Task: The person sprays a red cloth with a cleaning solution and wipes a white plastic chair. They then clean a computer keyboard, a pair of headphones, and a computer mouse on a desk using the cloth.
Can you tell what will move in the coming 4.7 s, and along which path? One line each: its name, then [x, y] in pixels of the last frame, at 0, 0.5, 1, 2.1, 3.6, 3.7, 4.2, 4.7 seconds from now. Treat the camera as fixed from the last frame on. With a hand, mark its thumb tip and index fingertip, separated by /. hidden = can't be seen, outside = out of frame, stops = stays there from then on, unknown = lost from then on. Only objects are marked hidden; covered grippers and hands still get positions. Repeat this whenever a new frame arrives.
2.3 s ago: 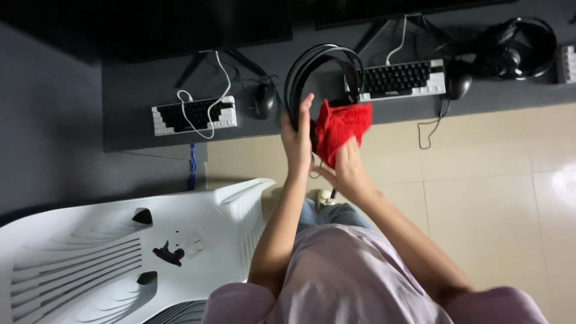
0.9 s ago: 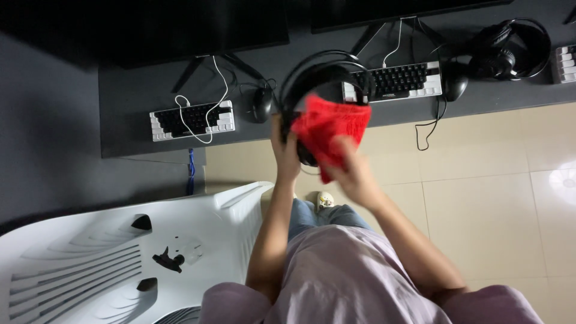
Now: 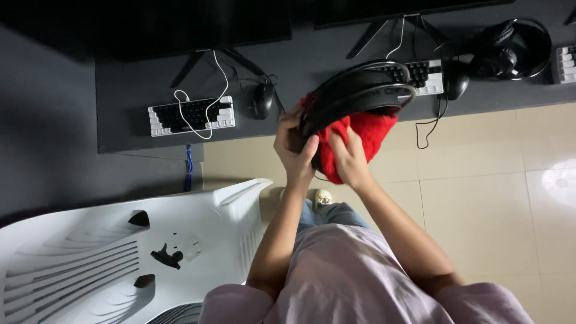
red cloth: [358, 140] [354, 155] [352, 151] [354, 113] [335, 136] [334, 141] [345, 141] [341, 163]
black headphones with microphone: [347, 108] [339, 115] [338, 124] [330, 142] [326, 153] [324, 153] [325, 146] [298, 123]
left hand: [316, 135]/[303, 122] [294, 132]/[282, 118] [296, 138]/[285, 124] [338, 150]/[326, 130] [329, 172]/[326, 159] [330, 170]/[325, 156] [331, 156]/[324, 141] [283, 116]/[278, 116]
right hand: [328, 138]/[322, 132] [321, 172]/[316, 154] [328, 177]/[317, 160] [351, 141]/[345, 127] [335, 142]/[334, 127] [339, 144]/[335, 129] [344, 148]/[341, 128] [343, 167]/[332, 142]

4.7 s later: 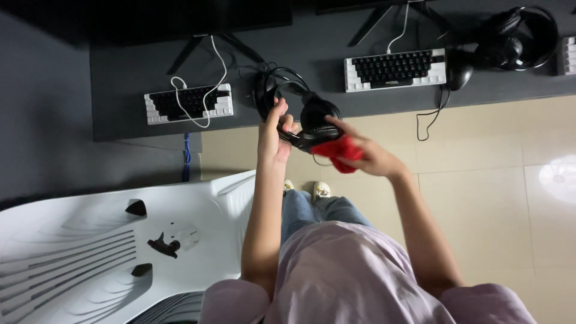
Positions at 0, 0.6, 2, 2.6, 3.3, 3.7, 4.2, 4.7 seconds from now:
red cloth: [340, 153] [356, 126] [332, 153] [324, 140] [317, 182] [319, 162] [311, 163] [299, 160]
black headphones with microphone: [297, 112] [305, 93] [295, 65] [306, 74] stops
left hand: [282, 104]/[277, 104] [324, 118]/[314, 94] [327, 75]/[308, 64] [313, 82]/[312, 94] [318, 112]/[321, 116] [318, 138]/[325, 144] [299, 137]/[304, 120] [272, 122]/[288, 132]
right hand: [342, 157]/[331, 131] [363, 115]/[359, 95] [337, 141]/[330, 141] [335, 128]/[327, 126] [319, 174]/[315, 172] [315, 162]/[312, 156] [312, 165]/[308, 162] [298, 165]/[294, 152]

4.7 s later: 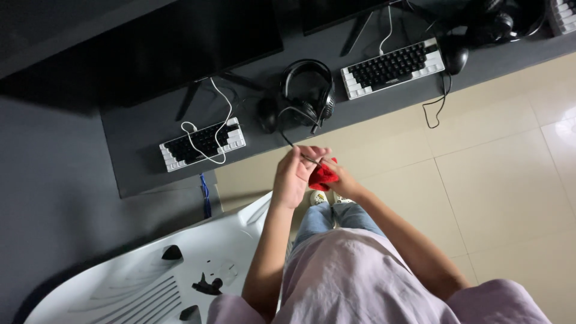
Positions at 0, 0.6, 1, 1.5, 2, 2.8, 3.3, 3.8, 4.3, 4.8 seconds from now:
red cloth: [323, 176] [312, 169] [285, 148] [294, 148] [296, 155] [295, 170] [284, 167] [291, 164] [324, 164] [300, 174]
left hand: [295, 150]/[312, 156] [307, 161]/[310, 159] [287, 166]/[301, 160] [288, 162]/[290, 162] [291, 170]/[293, 167] [273, 165]/[283, 164] [291, 171]/[286, 166] [295, 170]/[289, 163] [269, 172]/[269, 175] [290, 179]/[289, 174]
right hand: [322, 180]/[316, 169] [304, 168]/[297, 154] [283, 160]/[281, 144] [294, 154]/[290, 143] [302, 159]/[298, 141] [318, 179]/[305, 168] [365, 155]/[363, 158] [307, 160]/[306, 167] [345, 162]/[330, 150] [303, 174]/[297, 173]

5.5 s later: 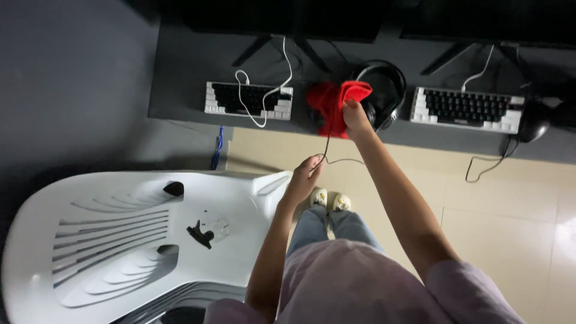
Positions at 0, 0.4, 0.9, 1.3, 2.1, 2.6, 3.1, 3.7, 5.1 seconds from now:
red cloth: [337, 106] [321, 118] [301, 102] [299, 72] [299, 68] [329, 84] [448, 146] [552, 172] [476, 126]
black and white keyboard: [467, 110] [467, 110] [467, 110] [467, 110] [467, 110] [467, 110] [467, 110] [466, 105] [508, 126]
left hand: [320, 164]/[321, 159] [326, 147]/[323, 150] [301, 108]/[304, 115] [296, 92]/[303, 95] [300, 95]/[305, 99] [312, 103]/[305, 90] [407, 117]/[417, 104] [426, 124]/[437, 84] [498, 150]/[514, 90]
right hand: [339, 107]/[335, 106] [330, 108]/[324, 108] [306, 89]/[299, 89] [301, 60]/[294, 59] [302, 44]/[298, 47] [340, 84]/[336, 85] [465, 142]/[449, 122] outside/[563, 141] [468, 110]/[477, 92]

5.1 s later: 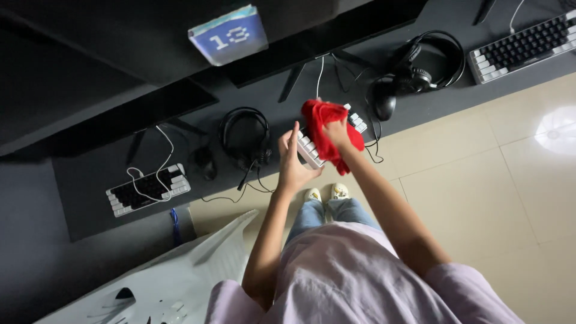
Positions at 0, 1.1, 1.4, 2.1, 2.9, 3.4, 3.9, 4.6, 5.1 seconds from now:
red cloth: [330, 133] [366, 127] [332, 140] [357, 125] [411, 146] [410, 155] [346, 129] [328, 135] [326, 144]
black and white keyboard: [329, 137] [337, 136] [342, 132] [326, 141] [325, 138] [333, 139] [333, 134] [307, 136] [304, 145]
left hand: [323, 166]/[294, 121] [320, 167]/[297, 120] [326, 168]/[303, 115] [306, 179]/[295, 134] [343, 152]/[338, 110] [346, 158]/[352, 107] [353, 155]/[346, 112] [304, 142]/[294, 120] [285, 150]/[283, 127]
right hand: [316, 123]/[316, 105] [358, 127]/[357, 117] [323, 154]/[318, 143] [358, 113]/[359, 109] [436, 142]/[410, 129] [422, 150]/[401, 136] [341, 129]/[338, 123] [314, 123]/[301, 115] [317, 156]/[312, 151]

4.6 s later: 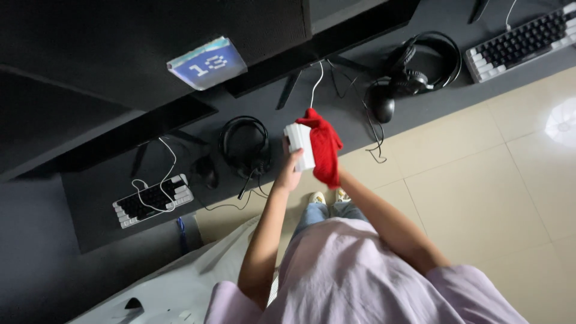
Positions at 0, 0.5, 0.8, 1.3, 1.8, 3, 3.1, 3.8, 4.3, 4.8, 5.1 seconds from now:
red cloth: [324, 146] [325, 152] [330, 148] [339, 161] [334, 120] [330, 116] [328, 114] [339, 89] [336, 97] stops
black and white keyboard: [304, 147] [301, 157] [304, 155] [319, 139] [334, 154] [331, 147] [331, 146] stops
left hand: [300, 153]/[290, 132] [282, 163]/[280, 140] [305, 184]/[279, 137] [333, 160]/[307, 117] [351, 178]/[350, 128] [356, 165]/[362, 123] [355, 163]/[360, 123] [362, 151]/[360, 113] [334, 111]/[326, 104] [330, 114]/[325, 112] [324, 110]/[318, 101]
right hand: [309, 135]/[296, 127] [316, 164]/[312, 160] [321, 151]/[316, 151] [335, 150]/[324, 144] [348, 134]/[339, 127] [335, 119]/[331, 116] [334, 119]/[330, 113] [337, 80]/[337, 82] [330, 90]/[325, 91] [328, 97]/[322, 101] [329, 95]/[323, 97]

